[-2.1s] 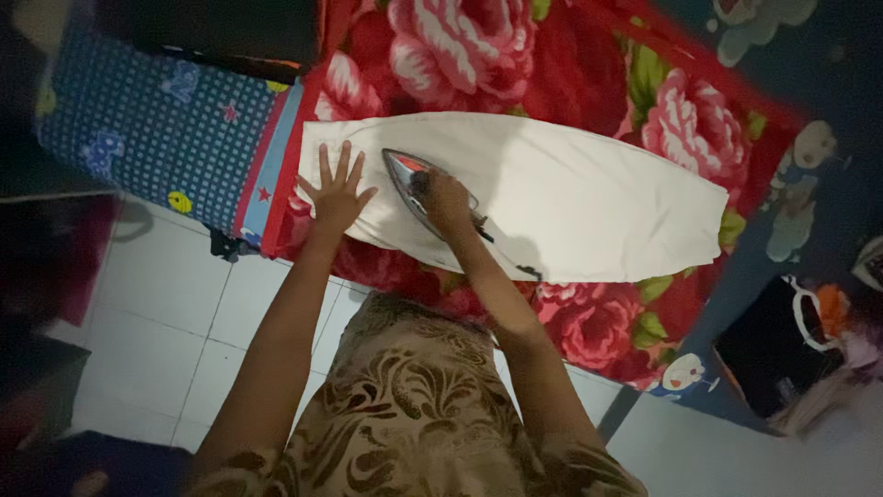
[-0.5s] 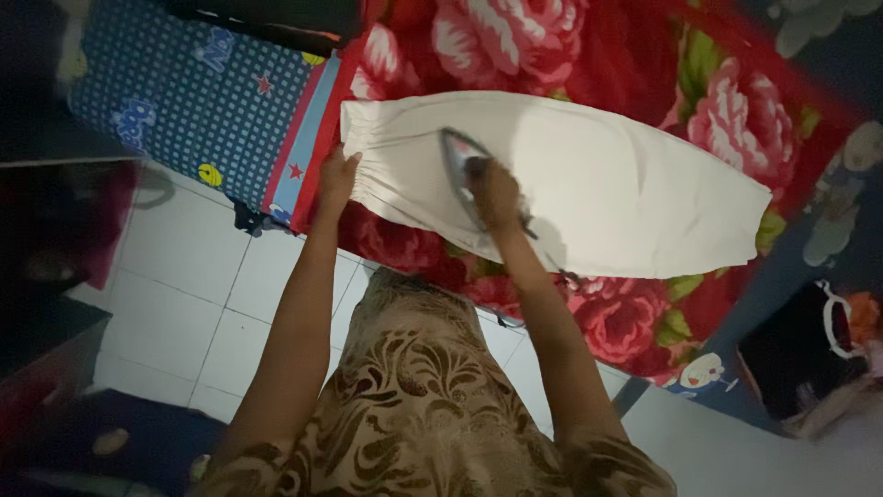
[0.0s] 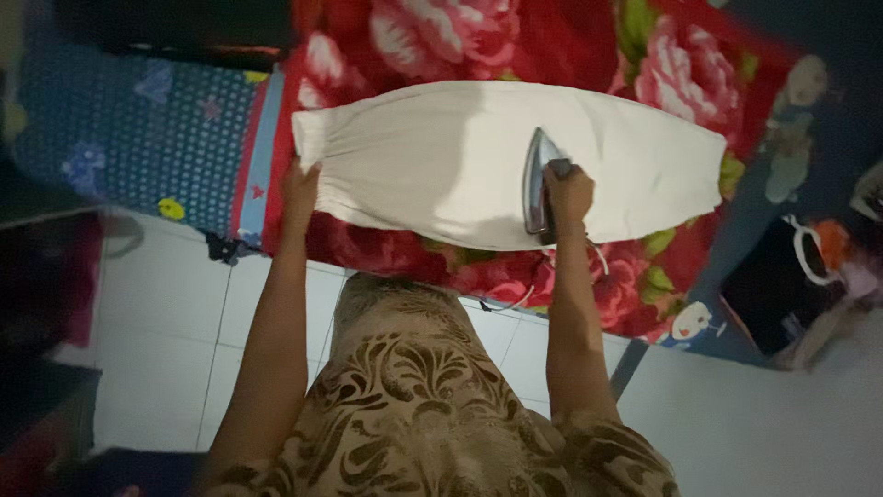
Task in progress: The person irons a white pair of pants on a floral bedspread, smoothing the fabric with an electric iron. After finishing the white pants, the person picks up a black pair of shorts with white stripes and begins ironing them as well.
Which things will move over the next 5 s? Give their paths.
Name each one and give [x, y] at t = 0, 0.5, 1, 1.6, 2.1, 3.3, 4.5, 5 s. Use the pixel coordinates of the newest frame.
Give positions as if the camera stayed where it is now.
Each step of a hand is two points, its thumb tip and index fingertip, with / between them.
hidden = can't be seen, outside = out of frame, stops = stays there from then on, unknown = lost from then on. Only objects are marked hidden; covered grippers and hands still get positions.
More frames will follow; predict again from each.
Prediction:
white pants: [505, 166] [497, 154] [481, 153] [493, 154] [493, 154] [493, 154] [507, 162] [515, 107]
electric iron: [548, 184] [618, 176] [803, 189] [772, 177] [830, 204] [849, 178] [777, 277] [777, 277]
left hand: [321, 160]/[309, 152] [331, 154]/[273, 145] [303, 154]/[256, 142] [364, 147]/[344, 108] [370, 150]/[353, 111] [369, 147]/[343, 112] [348, 120]/[322, 86] [288, 58]/[280, 42]
right hand: [545, 169]/[559, 171] [541, 165]/[551, 164] [685, 175]/[704, 186] [637, 178]/[651, 179] [687, 193]/[699, 204] [708, 162]/[720, 173] [675, 123]/[680, 101] [747, 130]/[765, 122]

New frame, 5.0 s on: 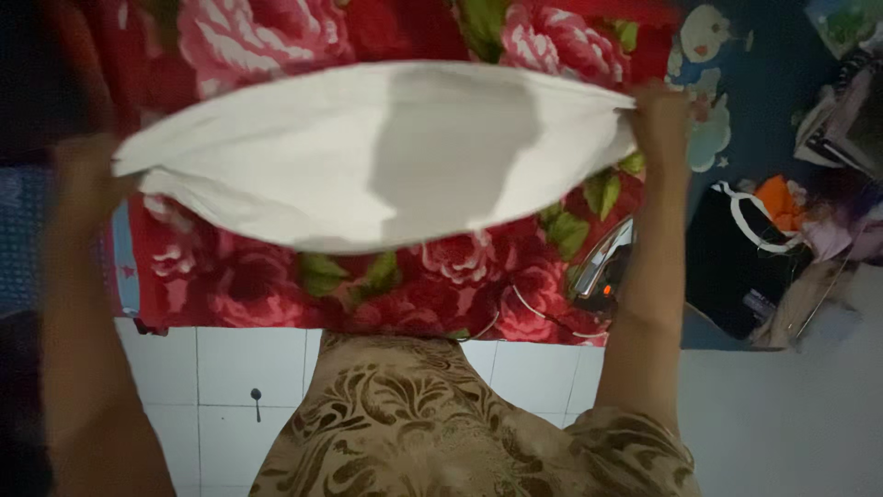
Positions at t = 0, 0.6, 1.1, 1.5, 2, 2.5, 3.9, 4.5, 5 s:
white pants: [379, 155] [400, 175] [374, 187] [377, 188] [377, 188] [377, 188] [383, 184] [400, 190] [404, 193]
electric iron: [603, 269] [603, 269] [572, 283] [547, 283] [360, 236] [506, 213] [457, 211] [345, 234] [334, 241]
left hand: [152, 169]/[143, 157] [206, 268]/[218, 250] [198, 258]/[170, 253] [175, 261]/[138, 273] [333, 251]/[300, 216] [331, 254]/[298, 220] [222, 230]/[190, 214] [244, 211]/[221, 206] [225, 222]/[207, 219]
right hand: [624, 112]/[635, 101] [627, 202]/[621, 195] [600, 241]/[614, 247] [600, 232]/[609, 244] [357, 224]/[372, 212] [520, 179]/[528, 175] [491, 186]/[510, 184] [379, 223]/[395, 203] [369, 229]/[373, 205]

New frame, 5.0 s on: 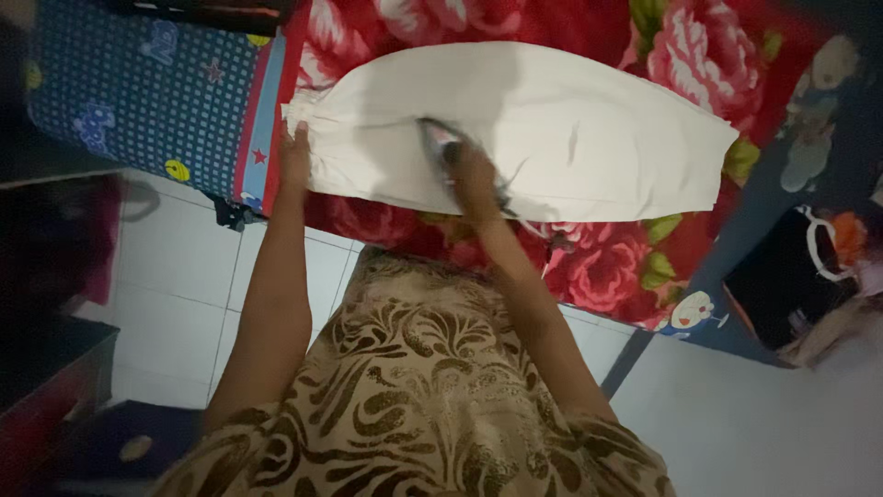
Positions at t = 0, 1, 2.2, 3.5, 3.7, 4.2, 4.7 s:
electric iron: [453, 159] [425, 132] [574, 126] [567, 145] [480, 135] [399, 166] [568, 169]
left hand: [304, 118]/[283, 111] [317, 113]/[289, 92] [316, 105]/[308, 104] [312, 111]/[284, 89] [319, 126]/[297, 100] [297, 112]/[289, 97] [273, 113]/[268, 99]
right hand: [449, 163]/[461, 139] [423, 138]/[435, 121] [579, 110]/[592, 113] [571, 126]/[591, 132] [485, 127]/[495, 123] [383, 174]/[397, 159] [568, 161]/[587, 164]

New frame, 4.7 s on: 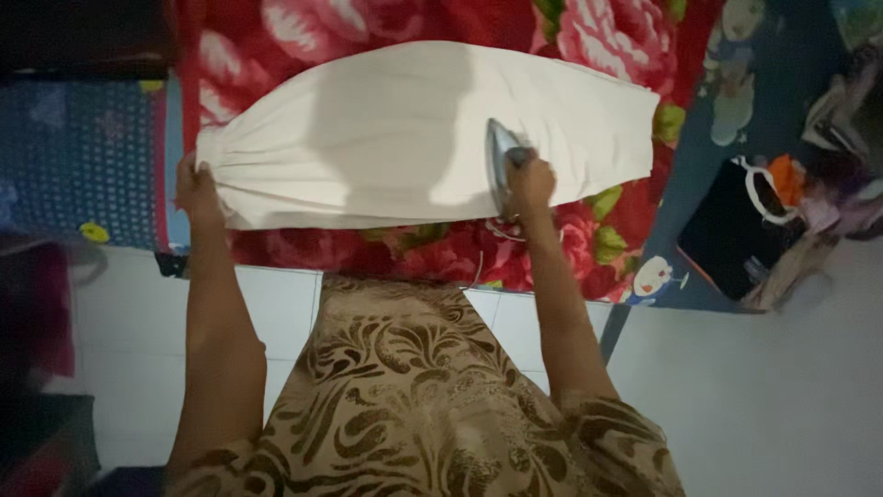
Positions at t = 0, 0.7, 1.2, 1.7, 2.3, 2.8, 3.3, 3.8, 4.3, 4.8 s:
white pants: [425, 135] [408, 138] [407, 136] [412, 132] [411, 144] [407, 140] [415, 129] stops
electric iron: [508, 166] [483, 180] [549, 171] [627, 168] [481, 133] [625, 141] [510, 143] [603, 142] [631, 146] [490, 136]
left hand: [204, 159]/[197, 145] [201, 176]/[156, 146] [188, 176]/[138, 153] [187, 163]/[142, 142] [211, 147]/[163, 122] [188, 142]/[169, 129] [437, 210]/[441, 187] [435, 201]/[439, 190] [428, 196]/[433, 187] [427, 203]/[427, 199]
right hand: [506, 158]/[525, 158] [477, 187]/[488, 175] [548, 164]/[567, 164] [635, 156]/[649, 161] [481, 115]/[495, 110] [636, 127]/[646, 129] [505, 143]/[516, 132] [606, 130]/[626, 133] [637, 137]/[647, 137] [488, 150]/[500, 119]

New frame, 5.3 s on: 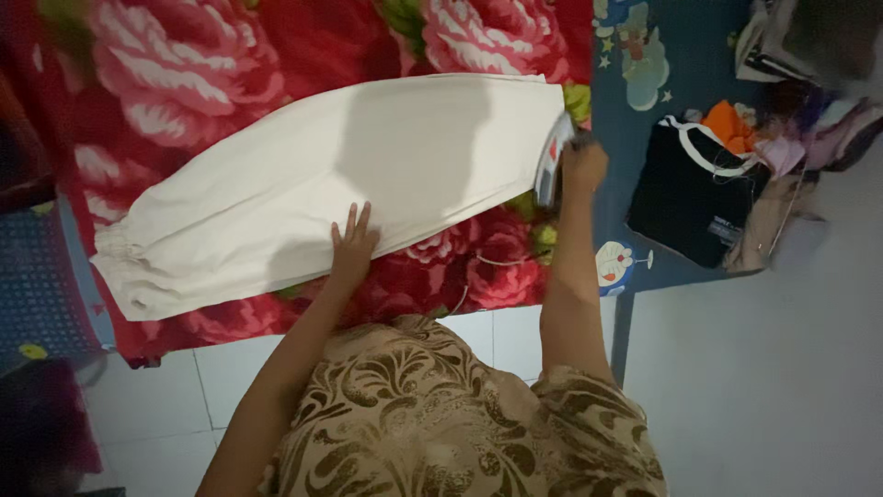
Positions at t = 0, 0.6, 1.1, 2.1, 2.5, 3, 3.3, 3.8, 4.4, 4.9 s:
white pants: [334, 182] [334, 182] [332, 174] [327, 176] [331, 173] [327, 179] [336, 171] [333, 175] [336, 138] [332, 138]
electric iron: [557, 162] [580, 222] [520, 244] [526, 223] [528, 225] [540, 226] stops
left hand: [371, 242]/[373, 237] [214, 274]/[196, 262] [203, 260]/[205, 262] [186, 255]/[201, 250] [189, 254]/[202, 248] [150, 241]/[160, 225] [140, 227]/[150, 213] [94, 165]/[101, 149] [174, 213]/[136, 218] [174, 207]/[141, 217]
right hand: [567, 141]/[583, 148] [596, 210]/[607, 209] [538, 231]/[552, 230] [520, 219]/[550, 209] [517, 227]/[554, 212] [534, 244]/[546, 244] [447, 191]/[440, 189] [459, 50]/[471, 33] [412, 129]/[414, 125] [415, 114]/[393, 88]

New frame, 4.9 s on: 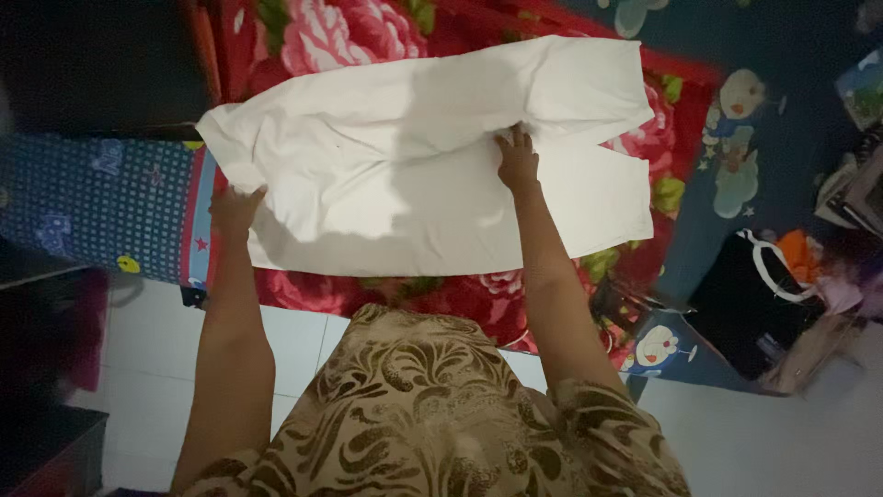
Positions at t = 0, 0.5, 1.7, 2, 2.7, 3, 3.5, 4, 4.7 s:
white pants: [428, 162] [424, 166] [369, 208] [381, 215] [345, 187] [356, 110] [418, 162] [412, 168] [412, 174]
left hand: [271, 184]/[238, 183] [226, 206]/[182, 174] [104, 296]/[45, 257] [140, 287]/[108, 256] [60, 249]/[12, 214] [69, 136]/outside [215, 247]/[183, 201] [222, 234]/[201, 229] [213, 235]/[216, 222]
right hand: [512, 162]/[499, 133] [515, 163]/[510, 137] [519, 203]/[518, 194] [513, 191]/[514, 177] [624, 158]/[628, 155] [680, 86]/[681, 80] [584, 211]/[585, 210] [399, 225]/[398, 228] [373, 234]/[397, 239]

